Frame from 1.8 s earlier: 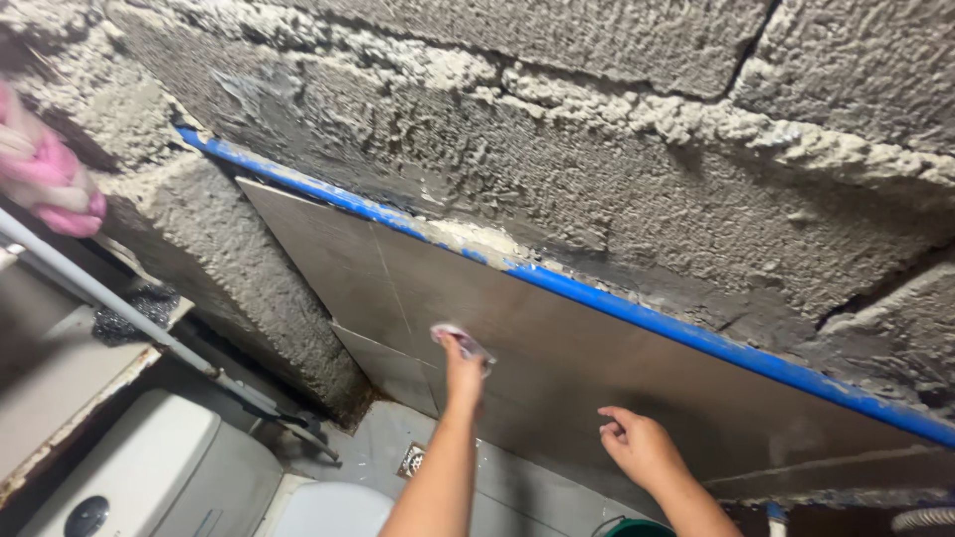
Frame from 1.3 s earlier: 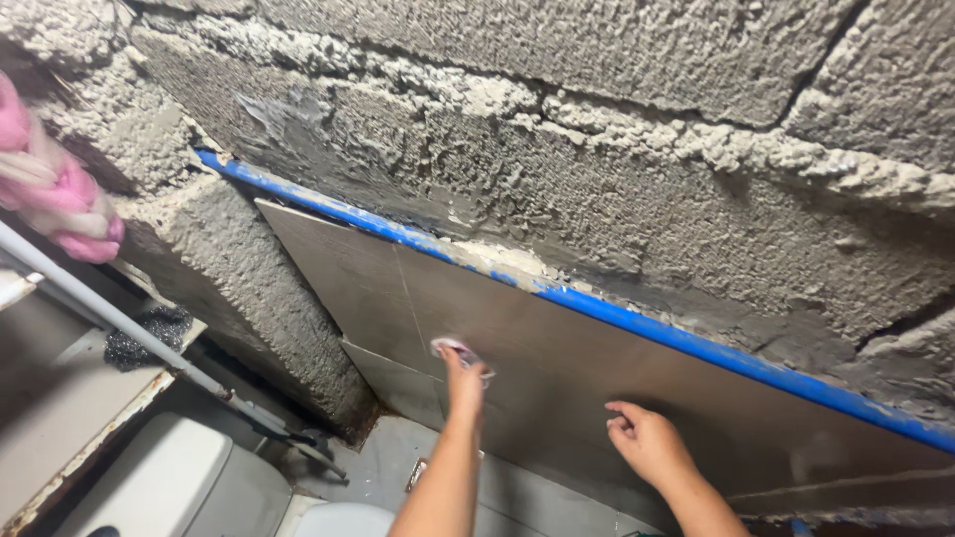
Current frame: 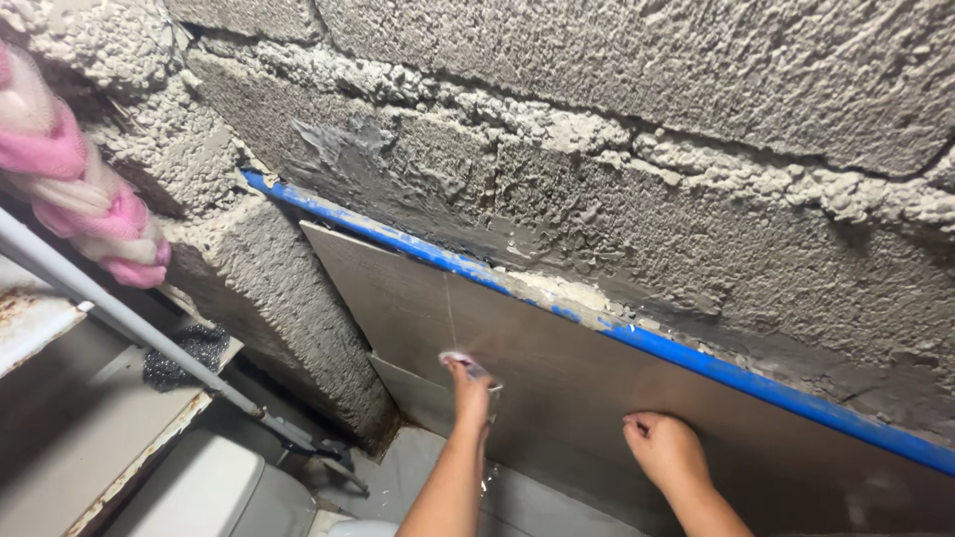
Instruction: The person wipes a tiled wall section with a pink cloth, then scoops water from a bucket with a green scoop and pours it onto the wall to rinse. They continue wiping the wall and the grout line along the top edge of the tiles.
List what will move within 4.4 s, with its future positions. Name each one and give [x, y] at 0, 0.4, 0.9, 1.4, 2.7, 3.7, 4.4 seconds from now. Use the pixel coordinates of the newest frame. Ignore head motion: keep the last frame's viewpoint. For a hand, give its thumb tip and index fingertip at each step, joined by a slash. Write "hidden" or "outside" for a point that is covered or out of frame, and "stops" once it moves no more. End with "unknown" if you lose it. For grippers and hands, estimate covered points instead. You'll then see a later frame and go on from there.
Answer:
pink and white cloth: [467, 367] [468, 368] [453, 352] [431, 355] [403, 343] [395, 360] [414, 366]
left hand: [490, 377]/[447, 352] [490, 381]/[444, 350] [474, 370]/[432, 339] [445, 367]/[415, 339] [418, 361]/[387, 334] [408, 367]/[395, 346] [425, 373]/[406, 356]
right hand: [627, 425]/[630, 419] [621, 424]/[625, 418] [607, 417]/[611, 408] [560, 411]/[562, 388] [465, 388]/[462, 347] [486, 406]/[482, 365] [507, 429]/[505, 388]

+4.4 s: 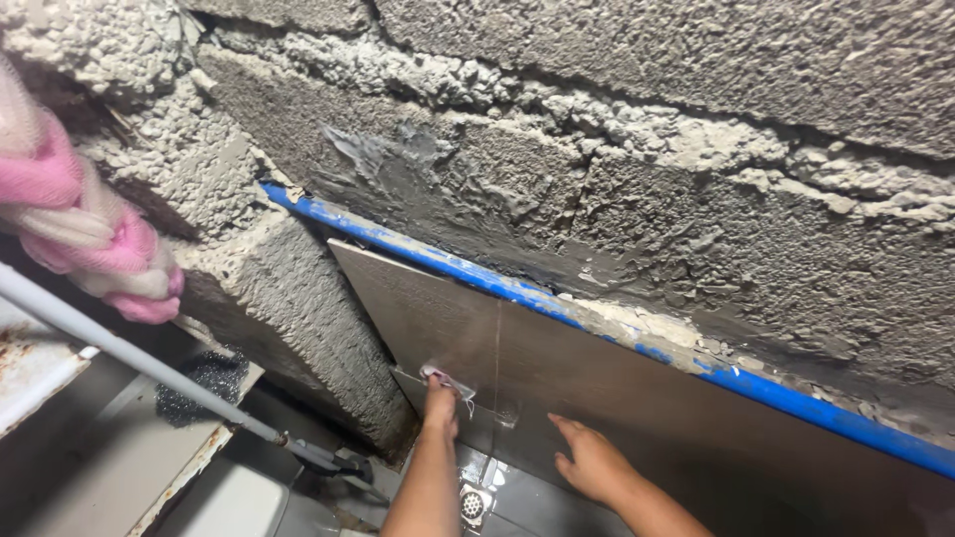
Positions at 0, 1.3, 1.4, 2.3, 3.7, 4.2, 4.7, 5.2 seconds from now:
pink and white cloth: [446, 382] [522, 408] [522, 408] [501, 400] [548, 419] [534, 407] [569, 428] [588, 430]
left hand: [459, 389]/[437, 371] [531, 427]/[513, 391] [531, 423]/[510, 391] [517, 408]/[503, 384] [568, 426]/[542, 396] [557, 412]/[533, 385] [589, 442]/[561, 405] [618, 447]/[574, 408]
right hand: [559, 457]/[553, 412] [587, 482]/[582, 440] [591, 489]/[586, 446] [643, 498]/[639, 455] [711, 521]/[698, 471] [723, 529]/[706, 483] [729, 507]/[715, 471] [748, 504]/[731, 474]

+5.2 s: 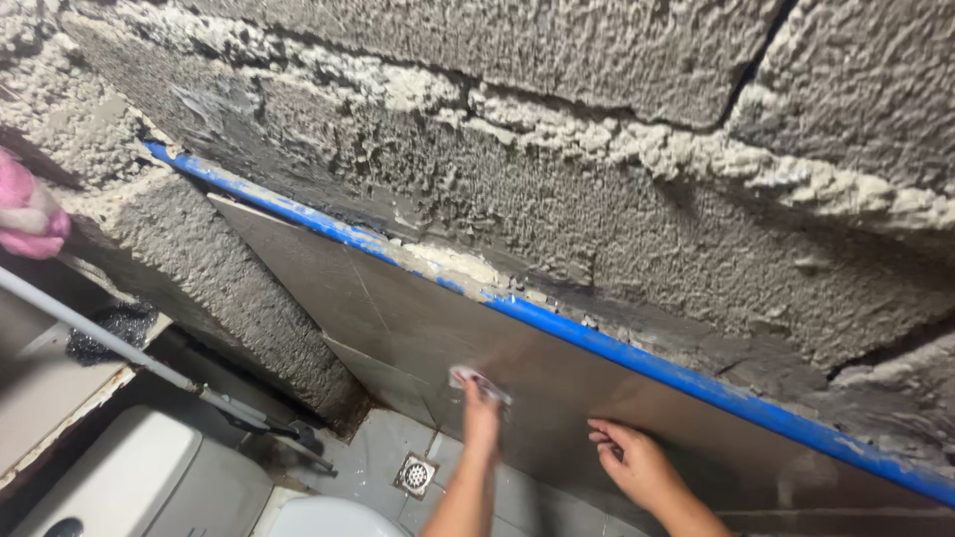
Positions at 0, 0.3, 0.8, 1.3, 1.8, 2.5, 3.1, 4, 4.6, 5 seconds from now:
pink and white cloth: [477, 383] [478, 366] [469, 367] [460, 363] [494, 375] [509, 391] [515, 385] [616, 414] [622, 421] [596, 405]
left hand: [501, 398]/[470, 364] [500, 388]/[459, 353] [492, 386]/[454, 352] [490, 392]/[450, 358] [511, 396]/[471, 357] [538, 409]/[495, 375] [552, 405]/[511, 372] [661, 462]/[608, 407] [680, 471]/[623, 418] [650, 445]/[598, 400]
right hand: [602, 446]/[593, 420] [599, 450]/[590, 423] [596, 447]/[586, 420] [590, 444]/[581, 417] [592, 450]/[582, 421] [622, 465]/[611, 435] [648, 484]/[636, 452] [664, 491]/[651, 457] [693, 506]/[683, 468] [691, 502]/[681, 467]

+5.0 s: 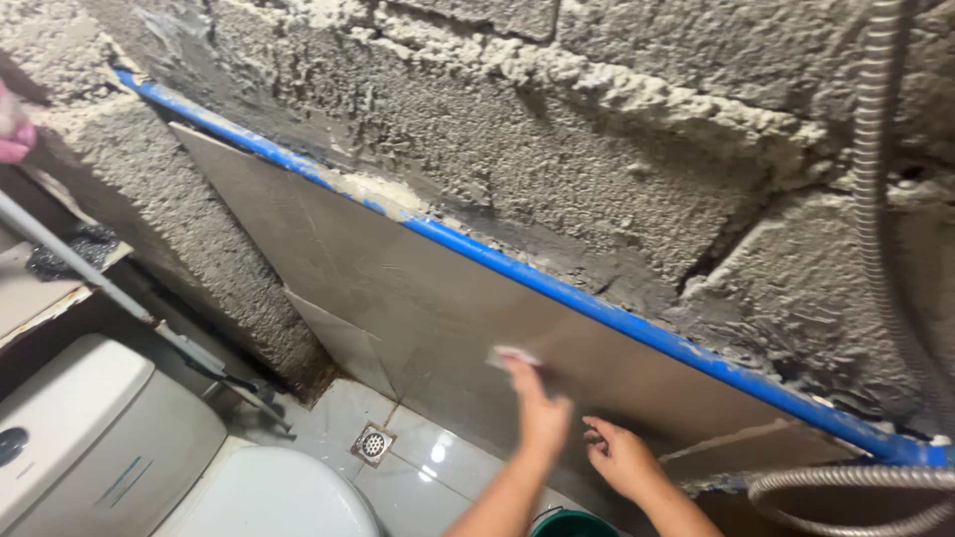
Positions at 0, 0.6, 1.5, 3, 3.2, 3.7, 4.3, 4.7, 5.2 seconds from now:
pink and white cloth: [513, 358] [440, 351] [375, 345] [424, 368] [456, 378] [432, 382] [451, 362] [484, 373] [481, 369]
left hand: [559, 396]/[515, 353] [462, 365]/[428, 340] [355, 328]/[373, 325] [405, 351]/[426, 351] [438, 368]/[456, 363] [402, 358]/[423, 354] [434, 350]/[451, 343] [469, 367]/[480, 358] [469, 368]/[476, 356]
right hand: [593, 450]/[589, 419] [530, 420]/[524, 395] [485, 407]/[487, 379] [521, 443]/[521, 414] [523, 441]/[522, 412] [564, 478]/[561, 445] [572, 477]/[567, 444] [587, 463]/[585, 431] [612, 471]/[610, 438]

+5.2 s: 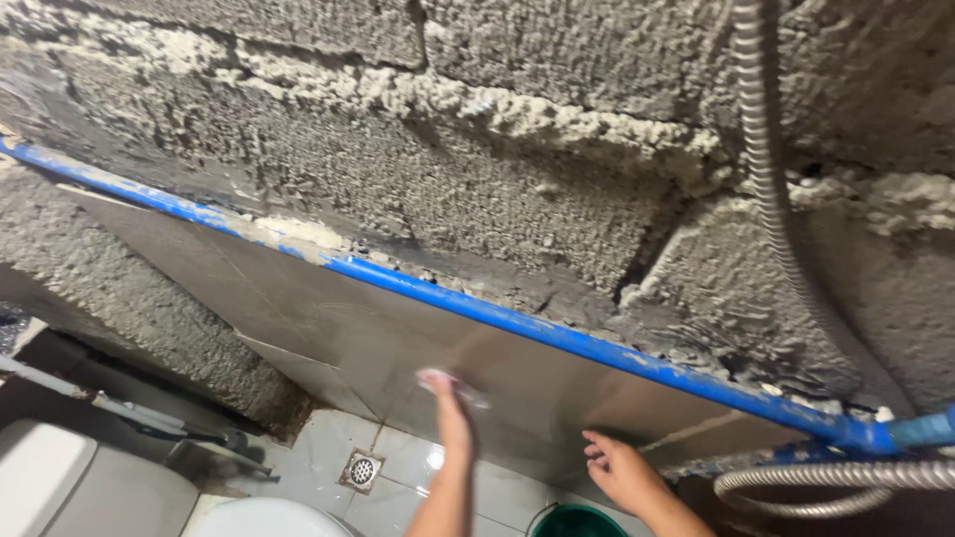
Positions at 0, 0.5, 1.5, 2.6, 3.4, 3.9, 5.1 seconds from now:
pink and white cloth: [449, 385] [546, 405] [549, 429] [620, 430] [569, 452] [511, 434] [553, 469]
left hand: [436, 387]/[443, 372] [565, 413]/[537, 398] [513, 407]/[540, 411] [567, 424]/[614, 416] [522, 434]/[558, 420] [488, 411]/[498, 408] [534, 473]/[524, 451]
right hand: [591, 468]/[586, 435] [632, 485]/[629, 448] [662, 511]/[658, 476] [647, 503]/[642, 481] [656, 521]/[648, 486] [598, 498]/[591, 468] [555, 465]/[554, 459]

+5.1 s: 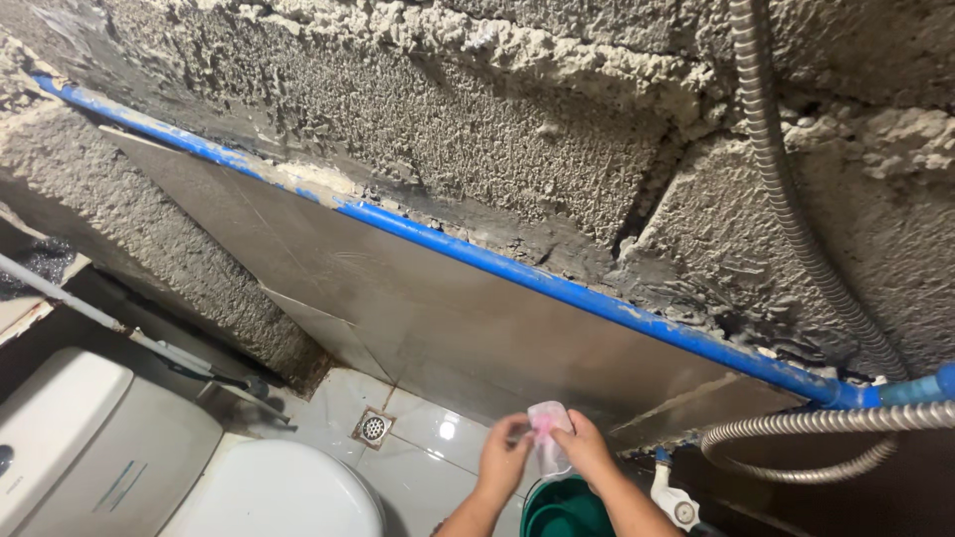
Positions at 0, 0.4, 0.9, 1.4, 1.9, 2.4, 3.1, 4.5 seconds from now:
pink and white cloth: [549, 433] [535, 430] [522, 383] [457, 365] [456, 379] [389, 352] [477, 368] [505, 402]
left hand: [530, 434]/[522, 413] [530, 430]/[538, 418] [513, 372]/[519, 364] [446, 347]/[452, 347] [441, 357]/[448, 355] [388, 335]/[395, 331] [462, 354]/[484, 356] [487, 391]/[502, 381]
right hand: [552, 430]/[552, 425] [552, 469]/[546, 444] [596, 447]/[593, 438] [581, 439]/[579, 430] [540, 418]/[535, 413] [547, 421]/[543, 414] [588, 434]/[580, 427] [540, 442]/[553, 457]

